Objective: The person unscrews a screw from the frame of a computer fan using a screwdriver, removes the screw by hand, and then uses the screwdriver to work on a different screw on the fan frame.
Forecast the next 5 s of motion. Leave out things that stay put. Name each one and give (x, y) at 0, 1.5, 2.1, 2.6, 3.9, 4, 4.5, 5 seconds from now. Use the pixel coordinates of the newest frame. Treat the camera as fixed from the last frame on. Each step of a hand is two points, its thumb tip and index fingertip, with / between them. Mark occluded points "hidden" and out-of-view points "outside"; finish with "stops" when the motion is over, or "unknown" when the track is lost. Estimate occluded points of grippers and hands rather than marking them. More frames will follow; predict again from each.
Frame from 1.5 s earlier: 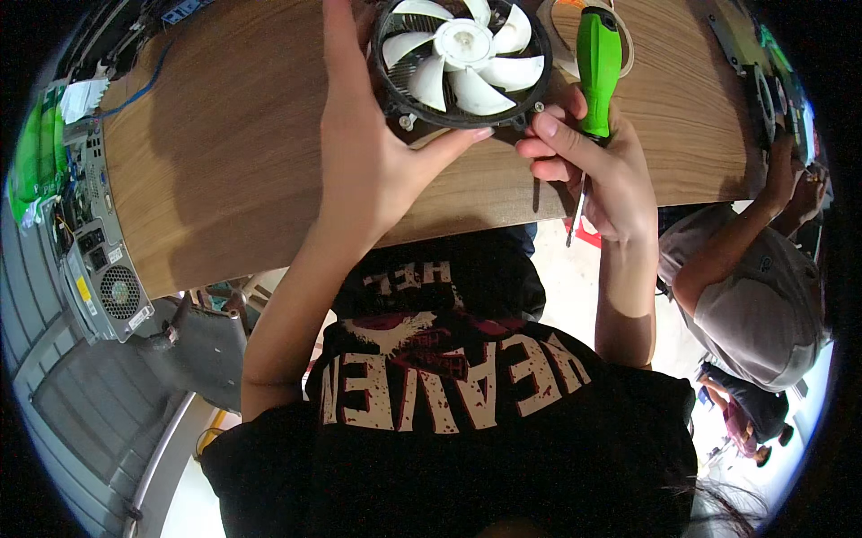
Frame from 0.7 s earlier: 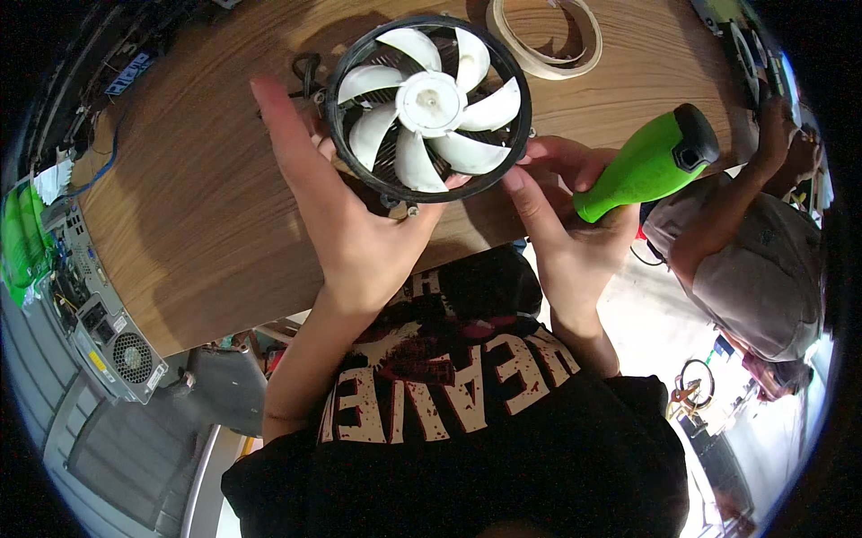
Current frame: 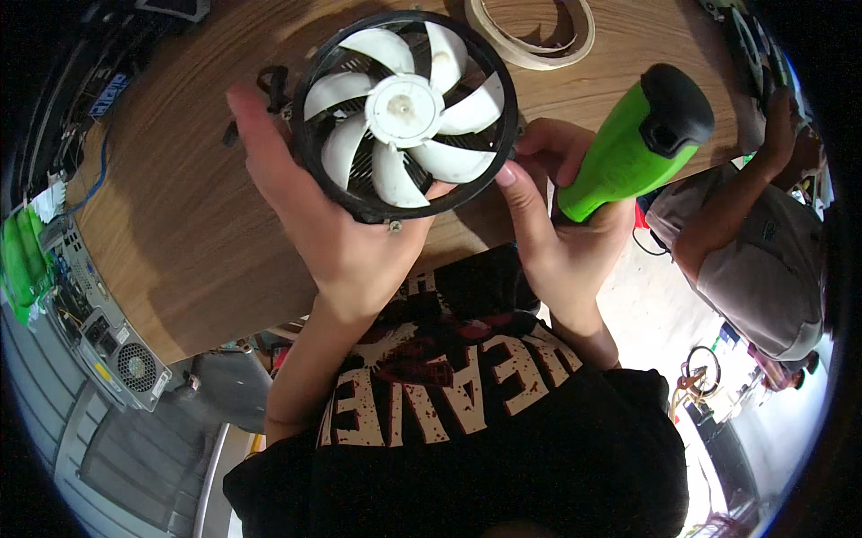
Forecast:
black computer fan with white blades and heatsink: (403, 114) (439, 94) (449, 99) (453, 108) (446, 45) stops
green-handled screwdriver: (593, 188) (590, 136) (531, 101) (597, 99) (696, 59) (712, 89) (753, 247) (744, 288)
small silver screw: hidden hidden hidden hidden (514, 12) (517, 30) (517, 114) (509, 181)
left hand: (435, 166)/(214, 113) (432, 155)/(550, 15) (441, 175)/(501, 29) (460, 172)/(502, 26) (448, 32)/outside (478, 74)/outside (461, 139)/(520, 73) (417, 164)/(547, 127)
right hand: (496, 171)/(548, 172) (512, 150)/(557, 119) (452, 158)/(498, 48) (501, 173)/(537, 41) (719, 54)/(698, 35) (746, 88)/(726, 63) (790, 267)/(782, 211) (779, 325)/(772, 248)

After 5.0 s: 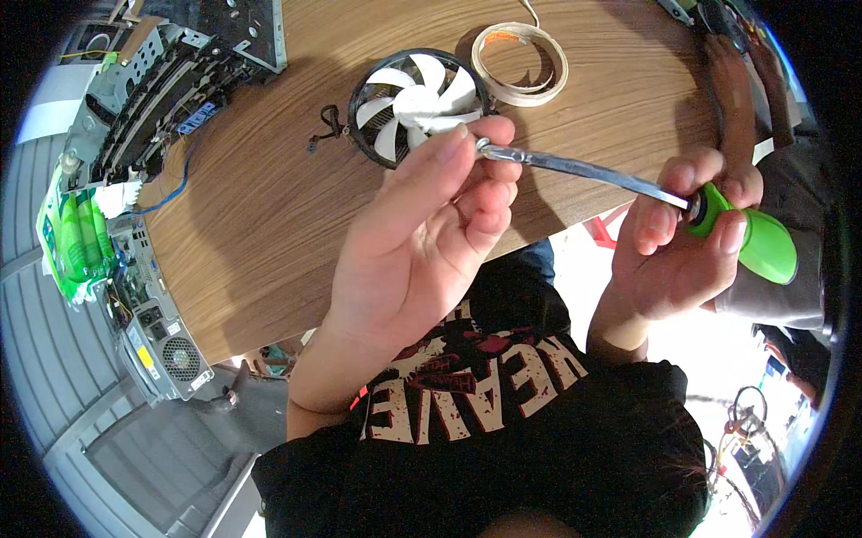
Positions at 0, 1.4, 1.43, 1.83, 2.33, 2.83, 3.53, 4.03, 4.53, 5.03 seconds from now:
black computer fan with white blades and heatsink: (416, 105) (416, 105) (416, 105) (455, 118) (469, 140) (469, 140) (466, 125) (460, 94) stops
green-handled screwdriver: (700, 210) (701, 212) (695, 204) (671, 166) (674, 143) (637, 108) (628, 54) (592, 36) (559, 67) (562, 66)
small silver screw: (481, 145) (563, 77) (560, 80) (541, 102) (516, 146) (506, 107) (499, 98) hidden hidden hidden
left hand: (432, 137)/(499, 117) (487, 158)/(443, 68) (493, 161)/(446, 53) (470, 167)/(483, 61) (470, 184)/(481, 73) (474, 182)/(481, 70) (486, 166)/(482, 65) (531, 97)/(509, 66) (529, 99)/(521, 65) (532, 98)/(528, 69)
right hand: (741, 222)/(720, 173) (703, 246)/(724, 219) (700, 238)/(718, 212) (686, 178)/(692, 165) (696, 146)/(691, 136) (658, 65)/(661, 101) (552, 22)/(568, 33) (468, 9)/outside (488, 37)/outside outside

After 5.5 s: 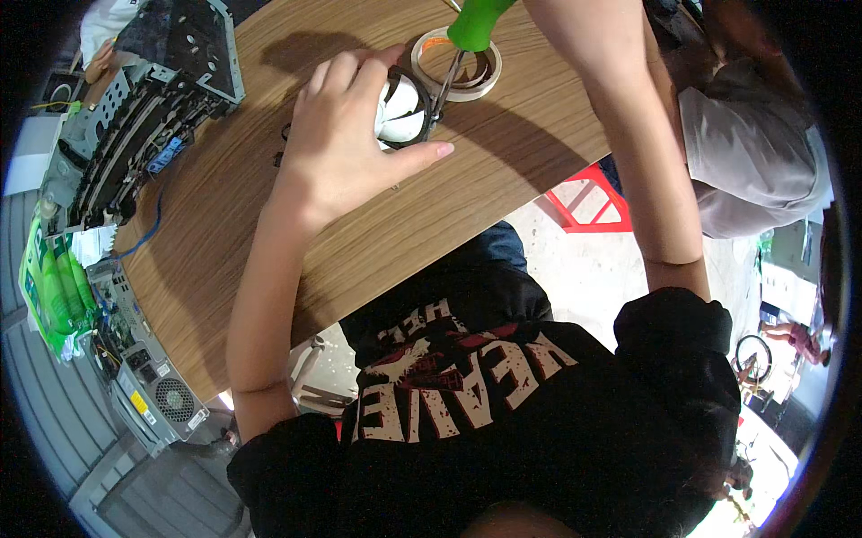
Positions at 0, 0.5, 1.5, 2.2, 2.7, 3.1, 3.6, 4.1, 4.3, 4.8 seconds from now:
black computer fan with white blades and heatsink: (396, 110) (369, 120) (364, 125) (370, 132) (367, 137) (364, 135) (360, 137) (360, 130) (359, 122) (359, 122)
green-handled screwdriver: (470, 32) (470, 38) (514, 52) (532, 38) (603, 82) (601, 36) (530, 9) (546, 8) (580, 4) (580, 1)
small silver screw: (435, 117) (435, 120) (443, 129) (467, 142) (468, 165) (430, 133) stops
small silver screw: hidden hidden hidden hidden hidden hidden hidden (479, 60) (485, 55) (454, 48)
left hand: (429, 146)/(391, 61) (392, 184)/(354, 48) (373, 203)/(259, 110) (371, 202)/(255, 120) (364, 209)/(253, 130) (365, 207)/(255, 126) (361, 220)/(255, 132) (365, 227)/(260, 134) (354, 243)/(283, 136) (288, 248)/(272, 187)
right hand: outside outside (561, 26)/outside (565, 4)/outside (669, 75)/(656, 34) (664, 57)/(656, 13) outside outside outside outside

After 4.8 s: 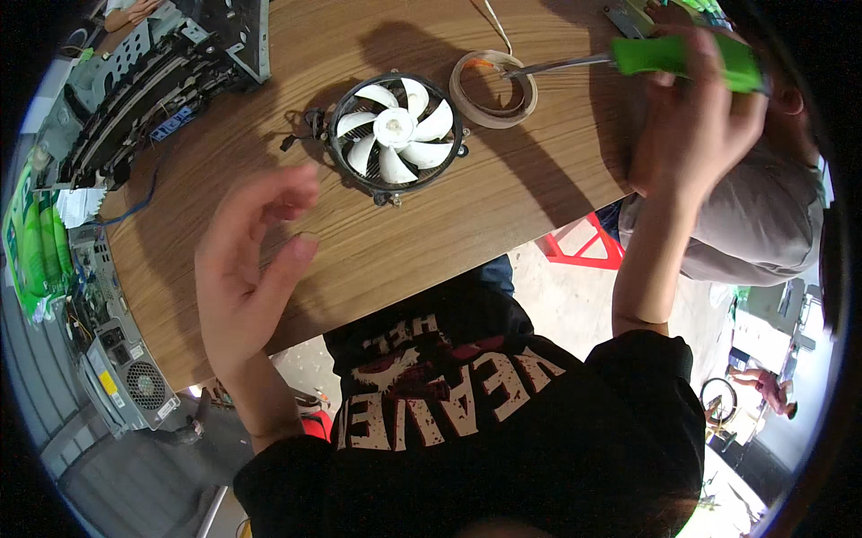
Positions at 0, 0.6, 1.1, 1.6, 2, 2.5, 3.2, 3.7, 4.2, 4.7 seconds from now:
green-handled screwdriver: (630, 55) (578, 63) (656, 131) (646, 153) (641, 166) (633, 174) (615, 219) (603, 175) (530, 184) (468, 163)
small silver screw: (505, 74) (475, 89) (452, 166) (429, 205) (442, 225) (449, 238) (428, 243) (408, 197) (399, 191) (400, 192)
left hand: (305, 245)/(298, 178) (304, 257)/(308, 221) (416, 196)/(438, 143) (383, 238)/(403, 191) (398, 264)/(392, 200) (414, 270)/(401, 209) (400, 264)/(392, 223) (368, 220)/(354, 202) (389, 208)/(373, 196) (391, 209)/(373, 202)
right hand: (682, 35)/(699, 30) (618, 38)/(631, 36) (749, 128)/(719, 80) (746, 144)/(707, 88) (749, 160)/(706, 88) (734, 166)/(688, 89) (720, 275)/(719, 162) (725, 236)/(705, 132) (700, 208)/(655, 115) (536, 178)/(546, 60)

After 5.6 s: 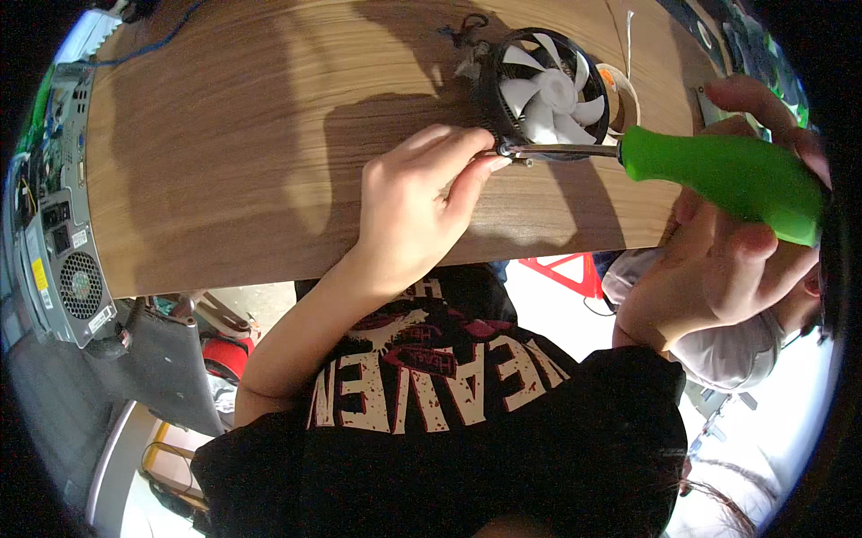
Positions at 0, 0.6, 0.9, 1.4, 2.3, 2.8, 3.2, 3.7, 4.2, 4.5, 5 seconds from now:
green-handled screwdriver: (644, 153) (641, 154) (649, 148) (642, 163) (670, 139) (700, 167) (691, 84) outside outside outside hidden
left hand: (495, 157)/(488, 141) (497, 156)/(487, 144) (502, 159)/(492, 146) (650, 211)/(697, 76) (575, 190)/(625, 89) (587, 160)/(630, 104) (560, 135)/(576, 77) (537, 75)/(563, 52) (402, 7)/outside outside (362, 8)/outside

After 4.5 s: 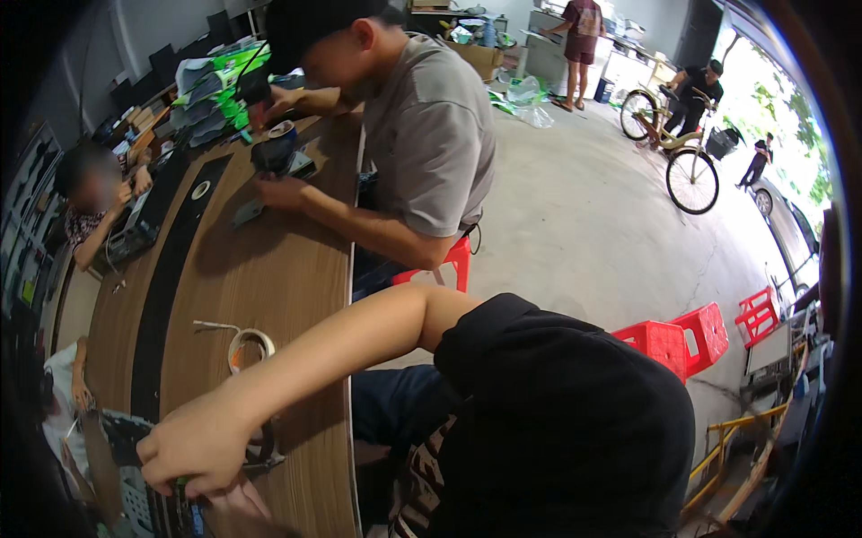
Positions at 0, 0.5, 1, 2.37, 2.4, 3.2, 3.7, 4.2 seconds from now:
black computer fan with white blades and heatsink: (264, 444) hidden hidden (240, 424) (241, 422) (236, 422) (247, 409) (246, 404)
green-handled screwdriver: (182, 484) hidden hidden (218, 421) (219, 418) (220, 417) (222, 365) (205, 375)
small silver screw: hidden hidden hidden (254, 455) (256, 453) (250, 451) (259, 396) (258, 371)
left hand: (213, 463)/(193, 447) (224, 462)/(210, 453) (222, 453)/(203, 441) (225, 463)/(225, 456) (227, 462)/(226, 454) (220, 452)/(220, 453) (230, 422)/(223, 418) (238, 395)/(222, 385)
right hand: (194, 501)/(177, 486) (213, 502)/(178, 469) (207, 500)/(165, 468) (190, 431)/(160, 381) (187, 426)/(159, 378) (175, 419)/(164, 385) (170, 374)/(170, 341) (151, 385)/(136, 319)

